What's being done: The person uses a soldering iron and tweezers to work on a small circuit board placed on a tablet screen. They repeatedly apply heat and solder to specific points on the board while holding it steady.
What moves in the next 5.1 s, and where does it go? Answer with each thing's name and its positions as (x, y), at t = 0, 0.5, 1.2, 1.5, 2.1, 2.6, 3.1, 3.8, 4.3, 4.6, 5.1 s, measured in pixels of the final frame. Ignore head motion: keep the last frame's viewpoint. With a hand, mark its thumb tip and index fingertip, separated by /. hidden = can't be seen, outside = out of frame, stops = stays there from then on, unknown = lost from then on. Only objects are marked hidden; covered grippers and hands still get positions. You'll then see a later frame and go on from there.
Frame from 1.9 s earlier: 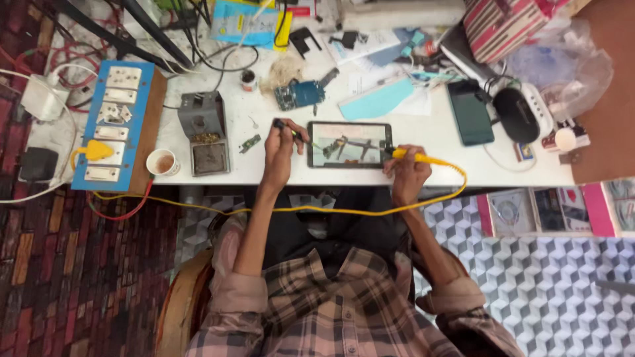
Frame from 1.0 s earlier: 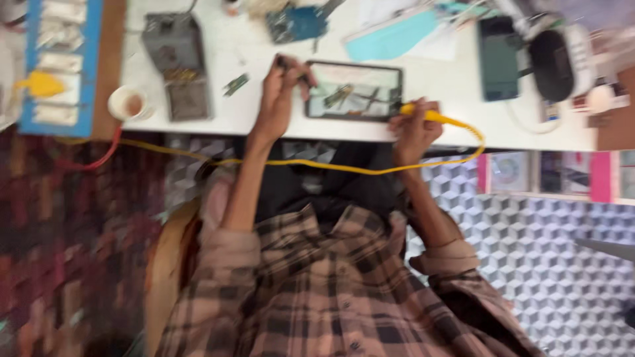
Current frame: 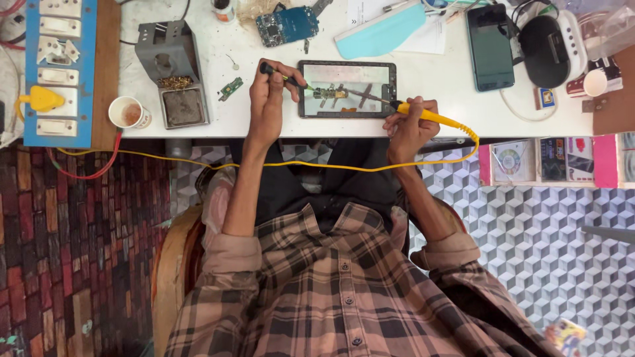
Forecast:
yellow soldering iron: (405, 108) (401, 114) (402, 107) (403, 111) (406, 114) (405, 114) (401, 115) (403, 91) (389, 98) (395, 105) (406, 120)
black and green precision tool: (286, 77) (288, 75) (292, 67) (288, 73) (291, 78) (292, 79) (292, 81) (297, 79) (306, 79) (299, 75) (297, 78)
left hand: (278, 71)/(288, 75) (284, 68)/(294, 72) (286, 65)/(296, 70) (285, 66)/(293, 71) (284, 71)/(294, 76) (287, 73)/(295, 80) (286, 74)/(294, 81) (292, 71)/(298, 74) (303, 76)/(309, 80) (298, 72)/(303, 77) (294, 71)/(302, 79)
right hand: (420, 98)/(411, 106) (411, 103)/(405, 114) (410, 99)/(406, 109) (418, 98)/(406, 108) (422, 101)/(411, 111) (419, 103)/(408, 110) (413, 104)/(405, 112) (392, 76)/(399, 97) (375, 80)/(383, 103) (393, 88)/(393, 105) (422, 109)/(411, 116)

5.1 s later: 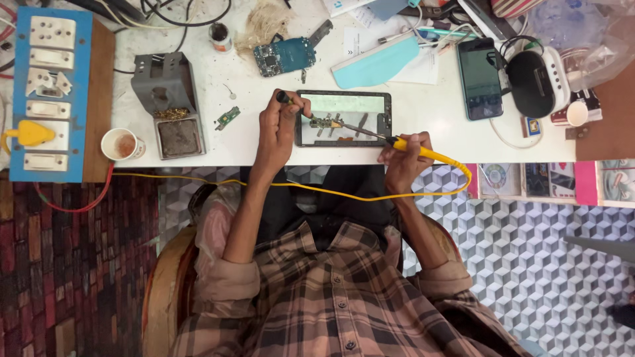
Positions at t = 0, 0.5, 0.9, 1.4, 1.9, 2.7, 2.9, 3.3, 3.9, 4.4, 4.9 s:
yellow soldering iron: (401, 144) (395, 138) (396, 140) (404, 145) (405, 143) (395, 139) (400, 136) (405, 132) (394, 143) (390, 150) (380, 146)
right hand: (416, 134)/(405, 140) (406, 134)/(399, 141) (410, 132)/(400, 138) (400, 150)/(408, 141) (406, 146)/(411, 139) (397, 146)/(401, 140) (406, 143)/(406, 134) (417, 138)/(413, 129) (404, 141)/(404, 142) (403, 146)/(401, 151) (388, 140)/(393, 154)

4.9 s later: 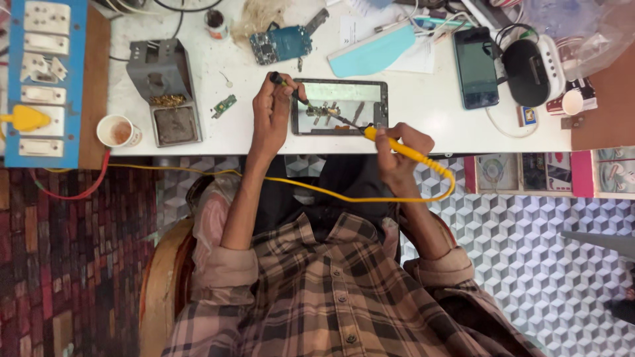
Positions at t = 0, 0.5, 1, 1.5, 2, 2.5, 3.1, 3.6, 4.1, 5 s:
yellow soldering iron: (375, 135) (374, 128) (383, 121) (379, 125) (391, 120) (388, 137) (385, 137) (370, 123) (379, 116) (402, 124)
right hand: (383, 128)/(388, 143) (373, 117)/(384, 139) (383, 105)/(389, 127) (379, 109)/(389, 134) (404, 123)/(401, 119) (404, 127)/(396, 138) (401, 128)/(394, 139) (380, 108)/(388, 132) (388, 104)/(389, 114) (421, 114)/(408, 126)

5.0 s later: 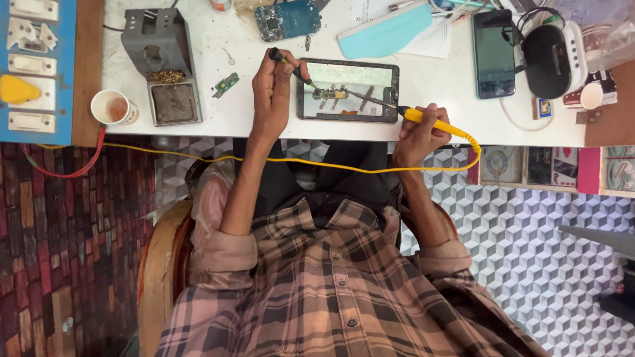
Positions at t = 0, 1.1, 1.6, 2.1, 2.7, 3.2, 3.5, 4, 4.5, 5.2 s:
right hand: (434, 105)/(420, 117) (424, 105)/(415, 119) (424, 102)/(414, 115) (425, 102)/(416, 117) (443, 108)/(419, 106) (435, 111)/(413, 111) (430, 109)/(411, 109) (425, 106)/(409, 109) (427, 105)/(410, 111) (450, 105)/(431, 113)

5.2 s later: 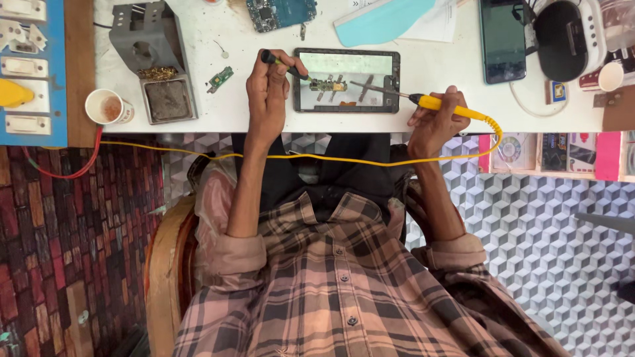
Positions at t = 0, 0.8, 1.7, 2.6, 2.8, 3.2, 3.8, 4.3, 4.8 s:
yellow soldering iron: (428, 101) (424, 105) (424, 105) (427, 100) (422, 103) (410, 104) (408, 105) (405, 103) (405, 101)
right hand: (457, 91)/(437, 100) (453, 95)/(431, 103) (450, 98)/(429, 107) (445, 91)/(433, 96) (438, 92)/(425, 103) (423, 94)/(416, 103) (421, 96)/(415, 104) (417, 95)/(410, 102) (413, 91)/(411, 105)

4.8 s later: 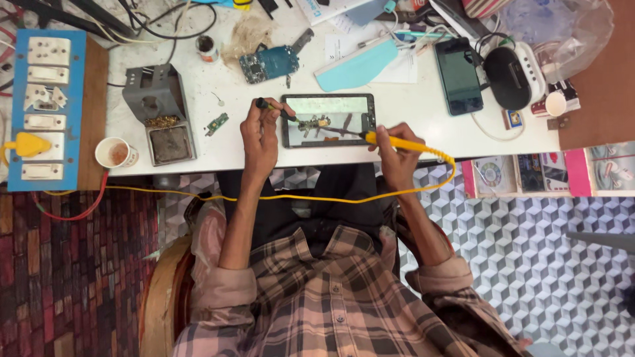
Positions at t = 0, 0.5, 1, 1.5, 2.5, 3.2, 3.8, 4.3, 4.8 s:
yellow soldering iron: (375, 138) (368, 105) (365, 115) (367, 130) (382, 140) (384, 139) (379, 140) (375, 144) (356, 142)
right hand: (380, 129)/(381, 141) (353, 93)/(365, 109) (349, 106)/(357, 113) (358, 114)/(365, 130) (393, 130)/(382, 135) (396, 131)/(382, 135) (390, 133)/(379, 137) (383, 138)/(376, 142) (346, 123)/(353, 138)

